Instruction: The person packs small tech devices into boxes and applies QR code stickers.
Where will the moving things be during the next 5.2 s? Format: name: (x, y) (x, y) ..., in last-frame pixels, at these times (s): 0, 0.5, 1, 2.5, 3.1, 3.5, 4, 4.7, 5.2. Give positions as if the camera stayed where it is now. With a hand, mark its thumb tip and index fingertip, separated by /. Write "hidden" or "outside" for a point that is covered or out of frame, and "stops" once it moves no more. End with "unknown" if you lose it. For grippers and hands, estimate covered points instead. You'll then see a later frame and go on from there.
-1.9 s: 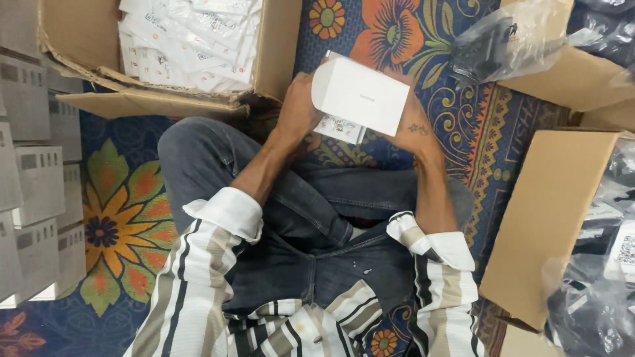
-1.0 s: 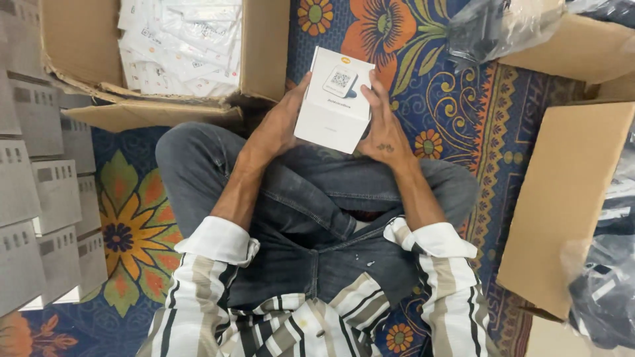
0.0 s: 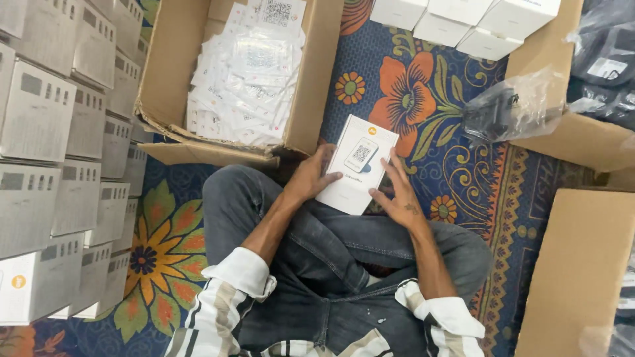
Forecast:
white product box: (357, 165) (353, 171) (373, 166) (379, 173) (375, 187) (362, 198) (371, 171) (380, 167) (378, 121)
left hand: (340, 174)/(332, 148) (339, 176)/(327, 166) (342, 177)/(337, 155) (344, 185)/(346, 151) (340, 193)/(336, 166) (347, 186)/(330, 172) (348, 177)/(336, 155) (355, 175)/(344, 144) (361, 146)/(344, 110)
right hand: (373, 198)/(377, 161) (370, 187)/(374, 183) (398, 186)/(409, 156) (401, 187)/(398, 167) (384, 171)/(389, 160) (383, 193)/(392, 181) (370, 187)/(393, 164) (379, 182)/(398, 163) (380, 153)/(399, 125)

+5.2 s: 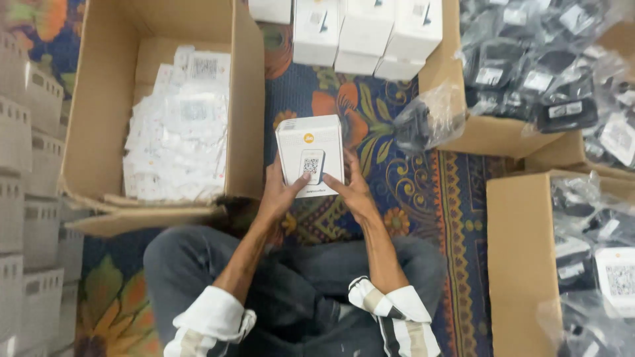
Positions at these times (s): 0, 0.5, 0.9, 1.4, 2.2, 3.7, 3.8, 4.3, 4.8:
white product box: (311, 156) outside outside outside (235, 43) hidden hidden hidden hidden
white product box: hidden hidden hidden hidden outside (332, 214) (339, 202) (337, 197) (335, 218)
left hand: (308, 178)/(285, 148) (308, 27)/(290, 10) (304, 26)/outside (301, 21)/outside (183, 306)/(159, 284) (312, 222)/(301, 210) (314, 216)/(309, 198) (311, 210)/(305, 200) (302, 206)/(299, 192)
right hand: (325, 181)/(339, 152) (323, 46)/(343, 7) (337, 28)/(330, 6) (339, 23)/(330, 2) (201, 240)/(210, 188) (350, 220)/(347, 212) (348, 220)/(348, 213) (347, 217)/(350, 210) (342, 242)/(358, 201)

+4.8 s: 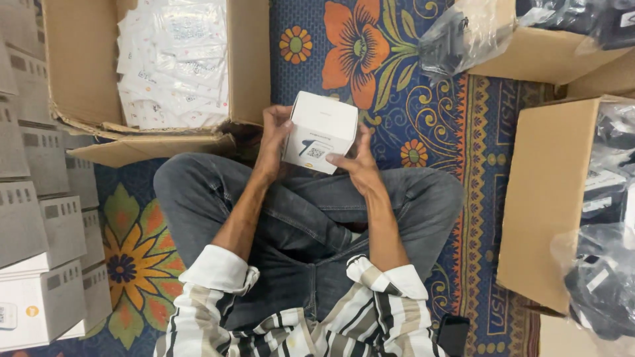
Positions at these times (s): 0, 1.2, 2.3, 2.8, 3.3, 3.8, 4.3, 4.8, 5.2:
white product box: (320, 133) (327, 152) (342, 128) (331, 145) (330, 140) (326, 130) (339, 136) (353, 140) (353, 140)
plastic-wrapped QR payment device: hidden hidden hidden hidden hidden hidden hidden outside (631, 314)
left hand: (289, 123)/(287, 108) (304, 160)/(297, 146) (297, 155)/(286, 127) (308, 186)/(319, 139) (310, 154)/(315, 129) (273, 103)/(271, 94) (318, 134)/(307, 107) (590, 237)/(619, 220) (594, 296)/(605, 295)
right hand: (330, 162)/(350, 121) (353, 156)/(358, 140) (383, 132)/(376, 132) (346, 191)/(341, 184) (336, 182)/(324, 155) (328, 173)/(321, 159) (344, 163)/(337, 143) outside outside

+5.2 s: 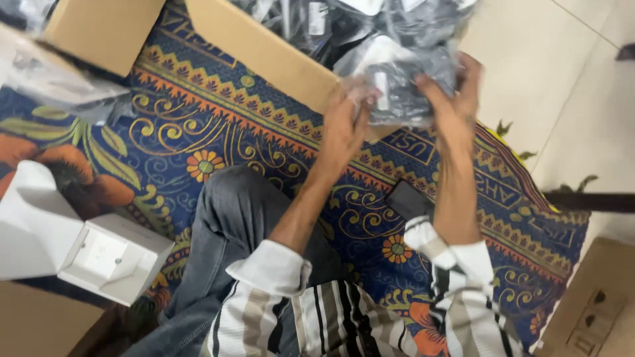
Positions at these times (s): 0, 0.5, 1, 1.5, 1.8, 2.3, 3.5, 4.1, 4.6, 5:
white product box: (109, 256) (109, 256) (109, 256) (109, 256) (109, 256) (109, 256) (72, 268) (108, 234) (106, 240) (106, 240)
plastic-wrapped QR payment device: (399, 87) (304, 230) (194, 352) (224, 321) (192, 328) (210, 318) (90, 252) (132, 246) (104, 261) (93, 272)
left hand: (371, 106)/(375, 93) (301, 247)/(248, 212) (193, 330)/(195, 321) (214, 319)/(201, 313) (163, 306)/(186, 290) (186, 301)/(187, 287) (101, 309)/(86, 296) (110, 278)/(87, 265) (77, 315)/(39, 313) (119, 293)/(70, 294)
right hand: (418, 81)/(453, 56) (326, 253)/(361, 182) outside (215, 278)/(228, 280) (196, 344)/(168, 284) (199, 295)/(188, 273) (56, 231)/(54, 225) (93, 228)/(91, 220) (65, 261)/(69, 248) (69, 262)/(55, 261)

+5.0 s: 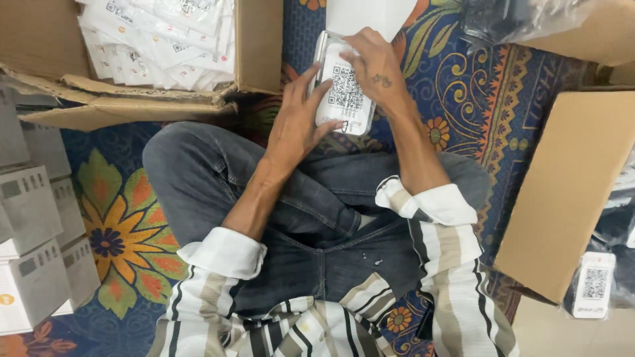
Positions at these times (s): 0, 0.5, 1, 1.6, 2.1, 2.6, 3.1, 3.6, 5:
white product box: (345, 79) (345, 79) (345, 79) (345, 79) (345, 79) (345, 79) (345, 79) (352, 67) (344, 92)
plastic-wrapped QR payment device: (345, 87) (347, 80) (349, 72) (349, 72) (349, 72) hidden hidden hidden hidden
QR code sticker packet: hidden hidden hidden outside (336, 137) (357, 86) (358, 89) (361, 69) hidden
left hand: (339, 125)/(331, 80) (358, 110)/(346, 64) outside outside (300, 171)/(292, 178) (340, 127)/(349, 94) (344, 106)/(346, 71) (369, 96)/(372, 60) (316, 133)/(314, 107)
right hand: (345, 56)/(344, 42) (347, 69)/(358, 35) outside outside (325, 167)/(332, 139) (346, 106)/(359, 75) (365, 98)/(368, 71) outside (373, 119)/(376, 80)

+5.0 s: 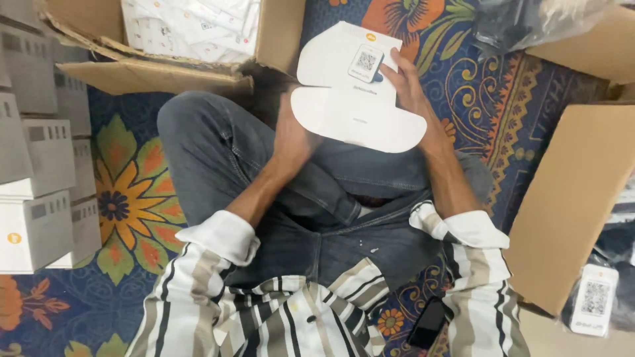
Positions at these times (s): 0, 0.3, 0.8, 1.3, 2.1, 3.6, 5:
white product box: (353, 87) (359, 76) (375, 69) (370, 77) (369, 78) (365, 76) (351, 92)
QR code sticker packet: hidden hidden hidden (348, 101) (354, 95) (357, 86) hidden
left hand: (322, 122)/(323, 96) (331, 97)/(292, 49) (326, 75)/(323, 53) (319, 68)/(321, 53) (322, 69)/(322, 46) (332, 65)/(328, 48) (309, 76)/(311, 51)
right hand: (378, 111)/(384, 71) (390, 92)/(402, 59) (399, 76)/(412, 38) (366, 108)/(391, 69) (358, 118)/(373, 95) (357, 114)/(388, 86) (382, 102)/(383, 80)

